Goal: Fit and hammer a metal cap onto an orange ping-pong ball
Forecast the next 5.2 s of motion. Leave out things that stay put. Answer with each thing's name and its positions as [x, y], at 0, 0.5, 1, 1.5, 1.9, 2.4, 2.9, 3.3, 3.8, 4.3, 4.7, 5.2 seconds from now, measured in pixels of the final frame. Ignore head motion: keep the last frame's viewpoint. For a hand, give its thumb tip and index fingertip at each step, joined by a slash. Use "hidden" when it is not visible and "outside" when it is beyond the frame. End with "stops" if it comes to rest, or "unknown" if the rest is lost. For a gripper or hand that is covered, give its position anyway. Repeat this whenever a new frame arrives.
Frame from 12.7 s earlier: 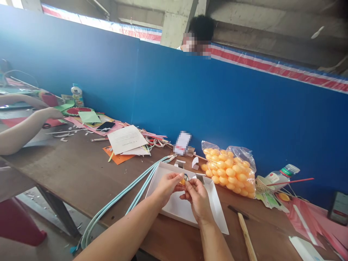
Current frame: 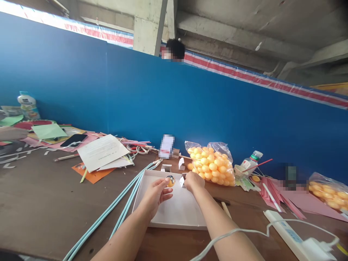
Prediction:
right hand: [183, 178]/[188, 179] [190, 178]/[189, 181] [183, 176]/[182, 179] [183, 179]/[183, 181] [183, 181]/[182, 184] [174, 187]/[172, 187] [167, 195]/[163, 194] [175, 185]/[174, 185] [179, 181]/[176, 178] [181, 180]/[178, 182] [181, 182]/[180, 181] [179, 184]/[178, 184]

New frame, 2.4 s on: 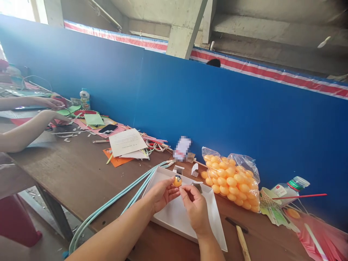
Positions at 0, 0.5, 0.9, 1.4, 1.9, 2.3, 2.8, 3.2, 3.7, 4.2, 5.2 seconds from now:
left hand: [175, 178]/[179, 181] [175, 179]/[179, 182] [176, 177]/[180, 182] [177, 177]/[181, 182] [177, 178]/[180, 182] [178, 178]/[183, 183] [179, 179]/[183, 184] stops
right hand: [182, 190]/[180, 189] [174, 196]/[170, 193] [184, 188]/[183, 188] [189, 185]/[187, 182] [191, 185]/[187, 186] [190, 186]/[189, 186] [188, 188]/[187, 188] stops

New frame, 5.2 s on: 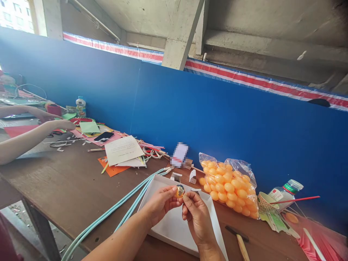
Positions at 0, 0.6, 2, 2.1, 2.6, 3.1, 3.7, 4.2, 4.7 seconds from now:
left hand: [177, 187]/[182, 194] [178, 187]/[182, 193] [180, 188]/[184, 196] [180, 188]/[185, 196] [180, 189]/[185, 197] [178, 187]/[184, 196] [178, 188]/[184, 200] [176, 185]/[184, 198] [176, 185]/[187, 200]

